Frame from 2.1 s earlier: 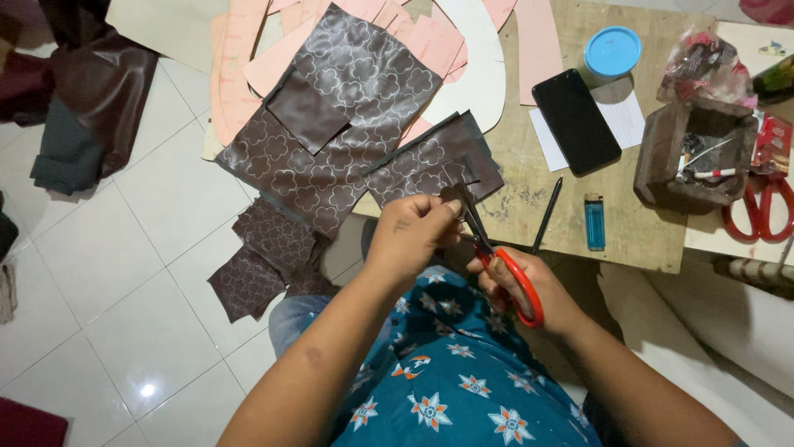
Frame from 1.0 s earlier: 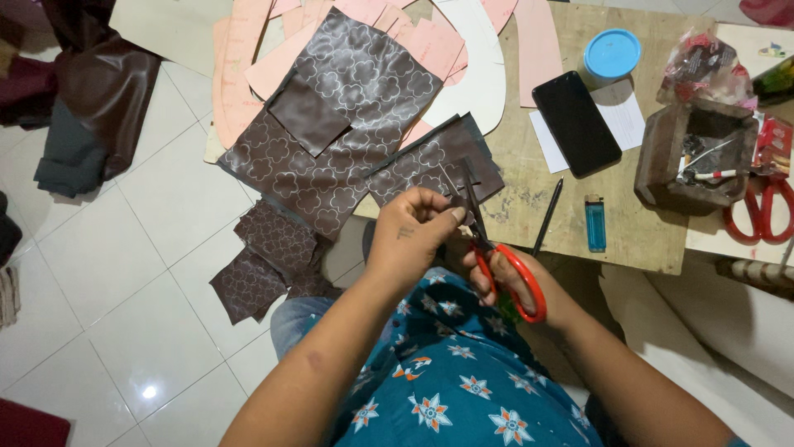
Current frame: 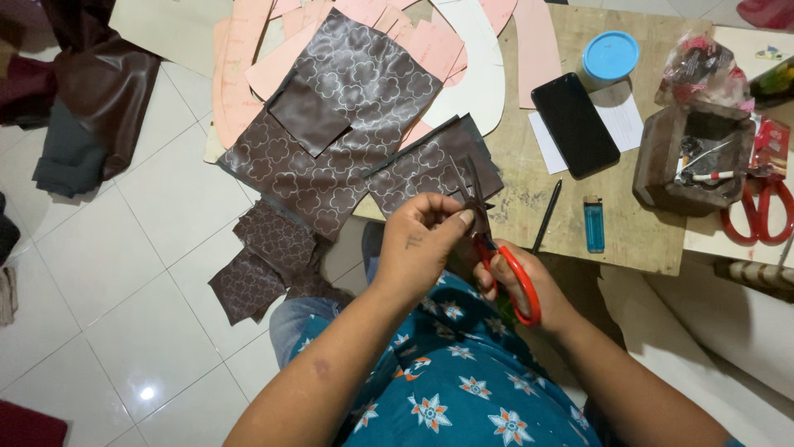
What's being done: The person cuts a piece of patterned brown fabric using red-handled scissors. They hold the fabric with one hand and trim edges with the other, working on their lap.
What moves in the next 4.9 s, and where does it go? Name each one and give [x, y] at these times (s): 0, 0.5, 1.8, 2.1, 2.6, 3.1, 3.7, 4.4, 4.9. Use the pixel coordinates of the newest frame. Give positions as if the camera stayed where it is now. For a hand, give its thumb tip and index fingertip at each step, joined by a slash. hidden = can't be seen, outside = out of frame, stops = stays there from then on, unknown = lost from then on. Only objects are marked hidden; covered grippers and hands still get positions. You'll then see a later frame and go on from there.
red-handled scissors: [488, 246] [489, 243] [456, 205] [456, 199] [440, 179] [432, 160] [438, 172] [449, 189] [454, 192]
small brown flower-shaped fabric cutout: [474, 210] [466, 210] [433, 181] [430, 175] [419, 149] [409, 138] [409, 148] [427, 162] [431, 168]
left hand: [466, 217]/[462, 212] [458, 210]/[455, 206] [425, 174]/[428, 177] [419, 167]/[422, 171] [409, 141]/[414, 151] [402, 132]/[403, 141] [406, 141]/[396, 153] [421, 153]/[425, 165] [427, 162]/[428, 175]
right hand: [497, 254]/[478, 269] [497, 255]/[484, 272] [465, 209]/[449, 236] [466, 203]/[447, 231] [448, 188]/[440, 217] [437, 166]/[428, 193] [443, 172]/[430, 201] [454, 194]/[439, 216] [459, 196]/[442, 217]

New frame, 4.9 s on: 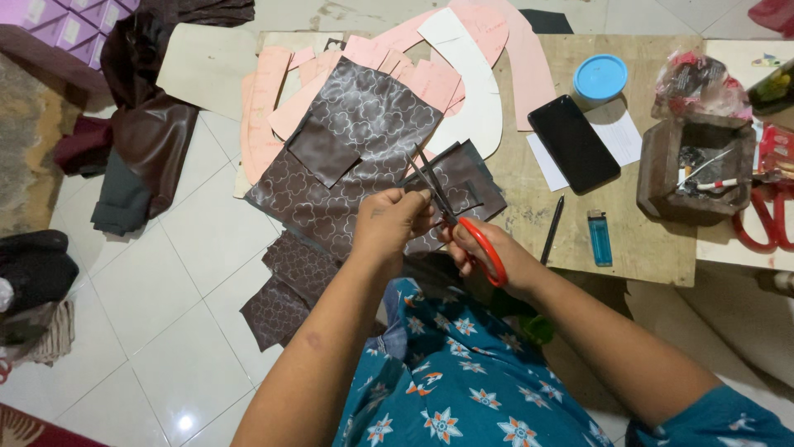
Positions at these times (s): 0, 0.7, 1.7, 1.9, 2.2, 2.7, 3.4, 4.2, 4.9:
red-handled scissors: [453, 219] [456, 224] [455, 225] [456, 228] [440, 179] [432, 173] [429, 175] [427, 228] [442, 232]
small brown flower-shaped fabric cutout: [429, 197] [429, 202] [424, 201] [422, 200] [409, 192] [372, 192] [344, 163] [385, 197] [390, 200]
left hand: [425, 192]/[427, 204] [425, 197]/[423, 209] [421, 198]/[420, 211] [419, 198]/[419, 207] [398, 194]/[405, 185] [348, 198]/[365, 180] [342, 171]/[337, 162] [374, 196]/[388, 190] [393, 205]/[402, 208]
right hand: [457, 223]/[445, 243] [460, 234]/[451, 250] [457, 238]/[458, 255] [458, 238]/[463, 254] [436, 206]/[454, 188] [421, 199]/[444, 170] [418, 201]/[439, 167] [425, 248]/[409, 226] [443, 263]/[426, 237]

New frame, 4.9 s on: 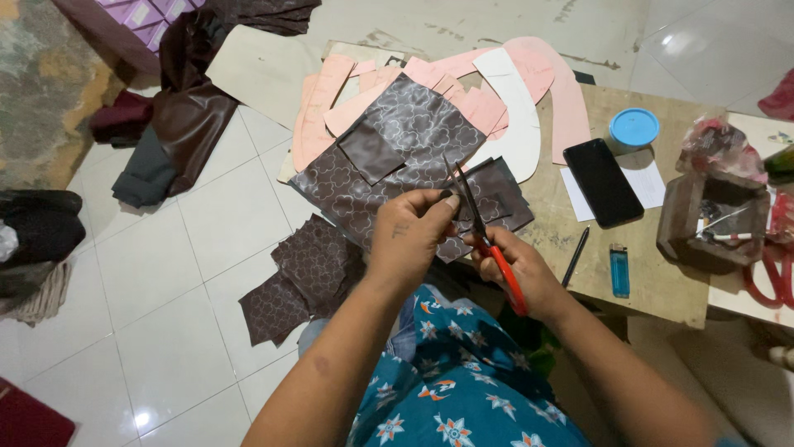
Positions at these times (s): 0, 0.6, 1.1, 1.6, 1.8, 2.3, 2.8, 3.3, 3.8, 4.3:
small brown flower-shaped fabric cutout: [450, 196] [451, 198] [449, 198] [445, 194] [444, 194] [452, 200] [463, 208] [465, 210] stops
left hand: [454, 200]/[459, 206] [455, 200]/[460, 206] [451, 201]/[455, 208] [444, 197]/[448, 191] [441, 199]/[444, 187] [446, 200]/[449, 197] [457, 206]/[458, 202] stops
right hand: [481, 265]/[467, 241] [484, 262]/[471, 248] [485, 263]/[474, 251] [485, 256]/[477, 253] [485, 254]/[478, 254] [485, 256]/[466, 257] [490, 261]/[470, 263] [487, 262]/[470, 259] [485, 263]/[475, 259] [499, 259]/[472, 256]

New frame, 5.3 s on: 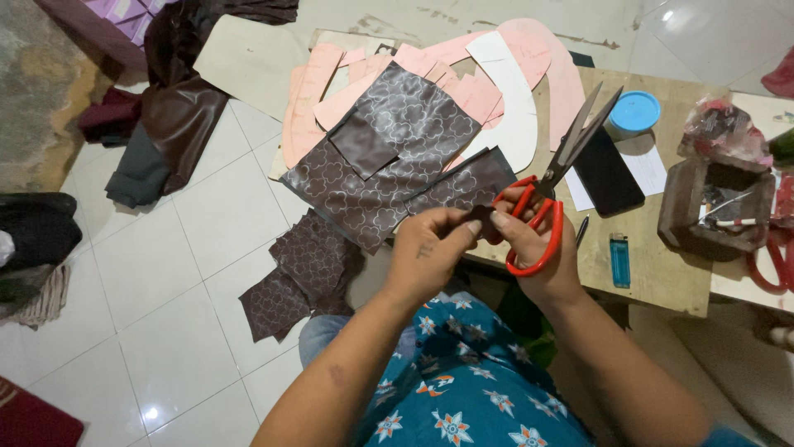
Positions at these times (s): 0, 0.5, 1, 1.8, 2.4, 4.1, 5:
red-handled scissors: [543, 189] [526, 203] [539, 194] [505, 210] [488, 206] [493, 206] [515, 197]
small brown flower-shaped fabric cutout: [484, 222] [463, 204] [485, 216] [412, 217] [405, 207] hidden hidden
left hand: [475, 226]/[479, 228] [451, 210]/[458, 212] [464, 230]/[473, 224] [408, 216]/[409, 204] [408, 204]/[403, 201] [558, 427]/[597, 430] [468, 241]/[464, 216]
right hand: [504, 217]/[503, 198] [499, 233]/[493, 219] [498, 221]/[501, 198] [493, 230]/[510, 209] [484, 230]/[502, 208] [488, 227]/[508, 207] [493, 217]/[519, 204]

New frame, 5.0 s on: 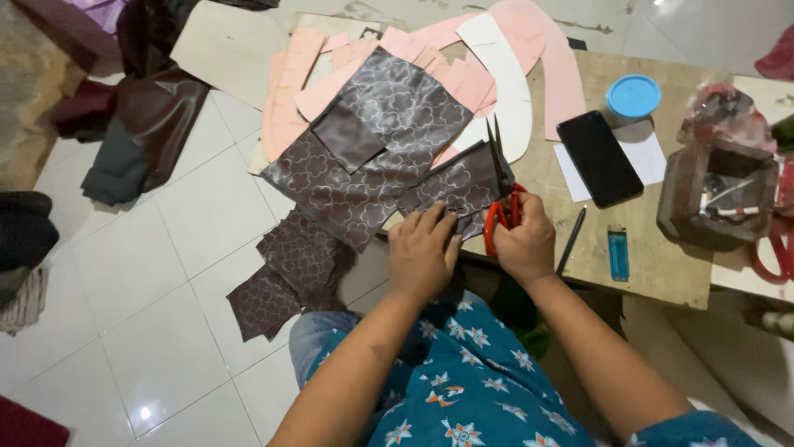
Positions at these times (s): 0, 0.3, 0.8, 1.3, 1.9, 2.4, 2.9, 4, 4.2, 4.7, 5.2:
red-handled scissors: [507, 190] [512, 193] [529, 190] [524, 189] [530, 187] [535, 189] [555, 201] [531, 186] [519, 172] [542, 170] [590, 131]
small brown fabric strip: [480, 169] [480, 169] [480, 169] [480, 169] [480, 169] [480, 169] [480, 169] [480, 169] [480, 169] [492, 170] [515, 164]
left hand: [460, 238]/[454, 212] [454, 237]/[452, 217] [445, 239]/[446, 220] [449, 257]/[441, 215] [450, 232]/[455, 209] [475, 277]/[460, 237] [476, 351]/[465, 355] [467, 283]/[463, 289] [474, 193]/[468, 193] [479, 188]/[468, 181] [498, 148]/[503, 148]
right hand: [485, 212]/[512, 197] [486, 206]/[514, 192] [495, 192]/[514, 184] [491, 194]/[512, 187] [501, 199]/[519, 191] [508, 205]/[523, 194] [523, 212]/[535, 201] [503, 203]/[519, 191] [497, 194]/[513, 185] [511, 189]/[531, 177] [547, 153]/[562, 144]

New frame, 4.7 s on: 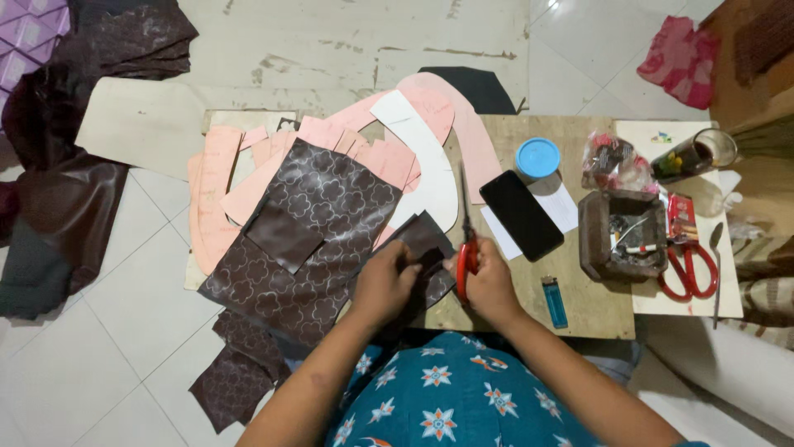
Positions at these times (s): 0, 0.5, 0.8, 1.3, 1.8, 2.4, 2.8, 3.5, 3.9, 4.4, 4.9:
red-handled scissors: [469, 241] [501, 210] [473, 243] [458, 262] [466, 269] [470, 268] [467, 267] [467, 260] [470, 266] [476, 275] [477, 277]
small brown fabric strip: [426, 241] [444, 239] [402, 181] [444, 201] [453, 212] [455, 212] [451, 209] [461, 222] [462, 230] [461, 238] [465, 240]
left hand: [416, 269]/[405, 262] [424, 240]/[429, 234] [383, 198]/[387, 193] [421, 214]/[420, 210] [433, 223]/[431, 220] [438, 225]/[439, 222] [434, 222]/[437, 226] [443, 231]/[446, 241] [441, 234]/[438, 251] [441, 239]/[436, 251] [446, 245]/[451, 250]
right hand: [445, 263]/[461, 247] [468, 235]/[480, 220] [455, 264]/[468, 250] [456, 281]/[444, 283] [477, 277]/[457, 294] [480, 280]/[457, 288] [473, 281]/[455, 287] [471, 270]/[462, 284] [478, 277]/[464, 291] [482, 286]/[465, 295] [483, 290]/[466, 296]

